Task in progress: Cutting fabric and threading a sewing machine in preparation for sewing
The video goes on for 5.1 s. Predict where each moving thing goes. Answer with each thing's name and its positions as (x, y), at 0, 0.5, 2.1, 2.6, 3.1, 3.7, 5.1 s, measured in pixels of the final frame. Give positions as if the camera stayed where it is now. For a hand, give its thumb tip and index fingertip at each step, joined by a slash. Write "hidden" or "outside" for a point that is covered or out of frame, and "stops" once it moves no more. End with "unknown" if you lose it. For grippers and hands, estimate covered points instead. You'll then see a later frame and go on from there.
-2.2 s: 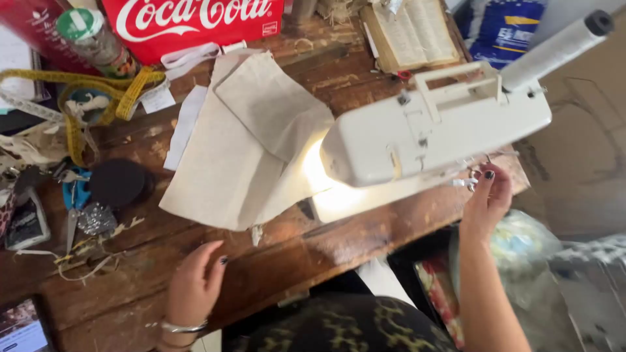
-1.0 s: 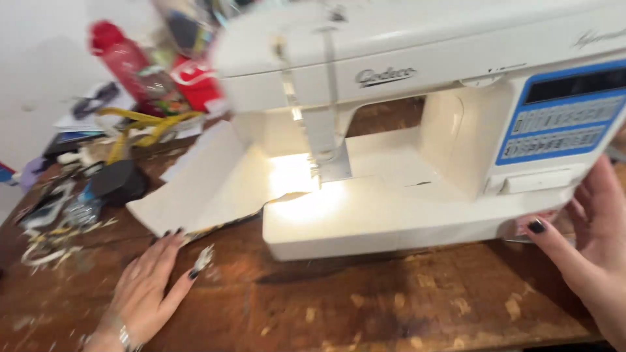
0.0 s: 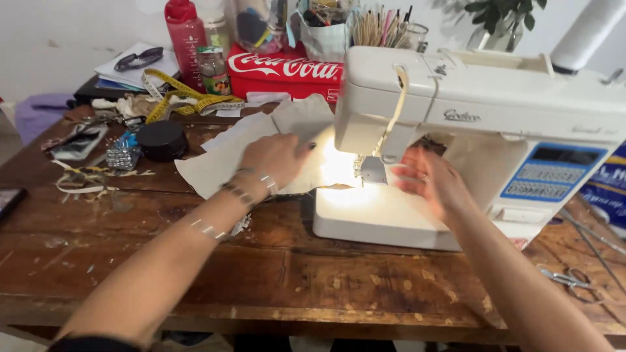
cream fabric piece with leopard-print backing: (259, 152) (248, 151) (220, 178) (214, 186) (191, 195) (189, 174) (229, 165)
silver scissors: (569, 282) (569, 282) (538, 273) (530, 282) (522, 291) (328, 263) (438, 306)
left hand: (315, 146)/(296, 148) (308, 130)/(296, 133) (292, 201)/(296, 208) (293, 239)/(293, 240) (288, 228)/(294, 229) (287, 219)/(288, 221) (295, 252)/(304, 196)
right hand: (423, 148)/(407, 152) (408, 140)/(400, 159) (567, 289)/(547, 265) unknown

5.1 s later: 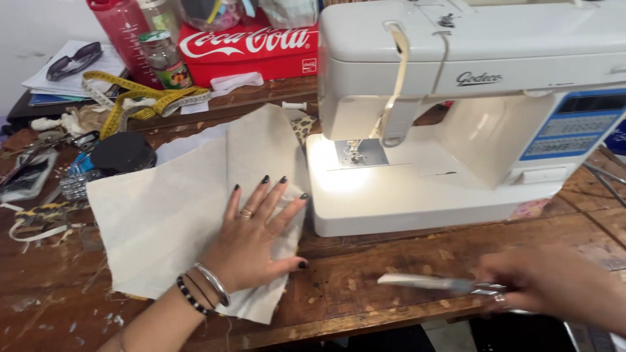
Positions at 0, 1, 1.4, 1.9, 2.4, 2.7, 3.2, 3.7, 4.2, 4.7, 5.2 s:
silver scissors: (465, 286) (575, 230) stops
white sewing machine extension table: (367, 196) (367, 196) (367, 196) (368, 193) (289, 184) (199, 163) (203, 170) stops
white hinged bobbin cover: hidden hidden hidden hidden (383, 180) (383, 180) (359, 183) (368, 193) (363, 196) stops
metal bobbin case: hidden hidden hidden hidden hidden hidden hidden (357, 171) (356, 176) (345, 187) (317, 247)
left hand: (303, 259)/(301, 199) (367, 150)/(346, 156) (359, 157)/(351, 149) (337, 174)/(317, 180) (257, 182)/(255, 167) (165, 156)/(160, 178) (343, 213)/(322, 156) (352, 203)/(350, 173) (349, 186)/(351, 181) (349, 192)/(352, 198) (317, 225)/(319, 228)
right hand: (485, 310)/(502, 291) (392, 163)/(389, 146) (369, 145)/(378, 143) (439, 218)/(433, 215) (530, 165)/(535, 157) (488, 193)/(475, 190) (421, 176)/(416, 173) (425, 158)/(427, 147) (416, 168)/(414, 159) (420, 166)/(417, 159) unknown

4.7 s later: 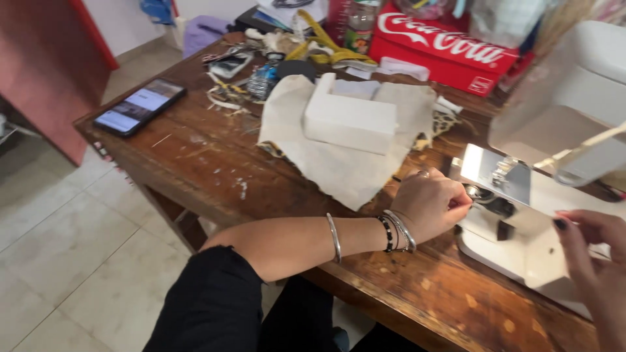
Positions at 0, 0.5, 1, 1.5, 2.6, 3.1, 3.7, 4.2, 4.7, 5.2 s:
metal bobbin case: (473, 194) (417, 225) (409, 211) stops
small thread bobbin: hidden (413, 242) hidden hidden (494, 198) (495, 254) outside outside outside outside
strand of white thread: hidden hidden hidden hidden (532, 307) (494, 314) (500, 342) (489, 332) stops
left hand: (467, 204)/(465, 211) (416, 214)/(415, 218) (403, 196)/(401, 199) (411, 232)/(414, 241) (485, 199)/(534, 170) (481, 257)/(515, 224) outside outside outside outside

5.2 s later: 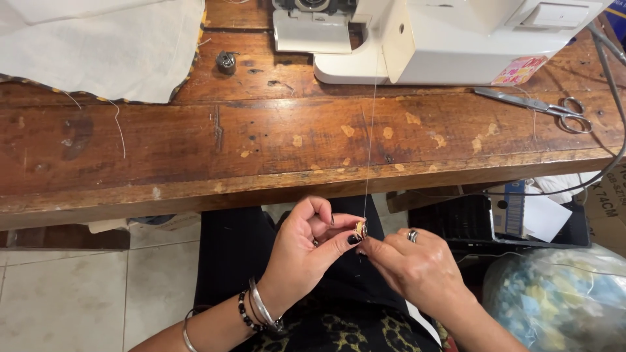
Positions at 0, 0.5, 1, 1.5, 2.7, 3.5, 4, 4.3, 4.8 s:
small thread bobbin: (361, 229) (371, 232) (365, 226) (369, 236) (385, 273) hidden outside outside outside
strand of white thread: (371, 147) (377, 149) (371, 147) (373, 162) (356, 153) outside outside outside outside
left hand: (354, 234)/(329, 225) (365, 243)/(341, 236) (361, 237)/(338, 230) (365, 246)/(338, 239) (344, 308)/(320, 285) outside unknown
right hand: (366, 248)/(363, 239) (375, 222)/(380, 215) (371, 255)/(373, 245) (373, 243)/(375, 242) (445, 325)/(418, 305) unknown

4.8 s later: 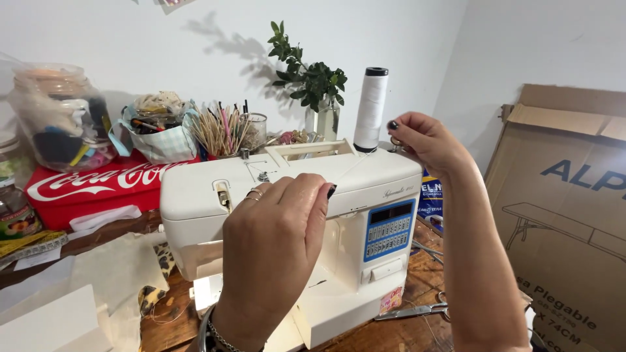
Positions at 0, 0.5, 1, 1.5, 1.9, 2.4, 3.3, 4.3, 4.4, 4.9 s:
strand of white thread: (357, 171) (357, 167) (359, 163) (355, 171) (375, 182) (402, 180) (373, 179) (374, 178) (374, 177) (400, 193)
left hand: (325, 190)/(318, 195) (318, 184)/(314, 186) (316, 187)/(311, 196) (309, 195)/(301, 208) (337, 214)/(338, 228) (407, 212)/(410, 207) (355, 217)/(349, 228) (350, 210)/(339, 220) (350, 213)/(341, 222) (395, 243)/(411, 235)
right hand: (391, 126)/(396, 132) (384, 128)/(399, 140) (393, 127)/(401, 137) (406, 123)/(392, 139) (408, 120)/(397, 141) (413, 124)/(398, 144) (401, 129)/(397, 143) (426, 116)/(399, 141) (421, 120)/(403, 143) (426, 125)/(390, 140)

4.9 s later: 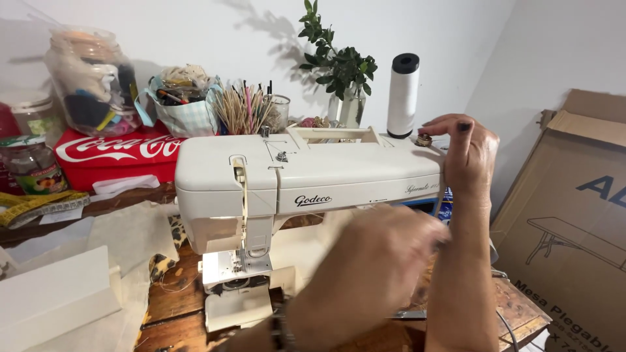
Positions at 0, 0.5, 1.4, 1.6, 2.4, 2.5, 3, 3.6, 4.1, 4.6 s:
strand of white thread: (432, 191) (395, 185) (416, 193) (419, 192) (380, 184) (380, 187) (376, 183) (375, 181) (383, 186) (385, 187)
left hand: (421, 244)/(439, 237) (380, 232)/(376, 239) (412, 274)/(430, 243) (414, 287)/(437, 258) (370, 239)/(353, 242) (372, 241)/(354, 241) (370, 233)/(359, 230) (373, 235)/(357, 227) (380, 247)/(363, 234) (384, 255)/(366, 236)
right hand: (467, 120)/(422, 135) (458, 125)/(418, 134) (458, 126)/(419, 133) (460, 127)/(425, 138) (450, 128)/(422, 137) (448, 128)/(416, 135) (448, 127)/(414, 134) (455, 126)/(422, 132) (451, 128)/(424, 137) (448, 126)/(414, 132)

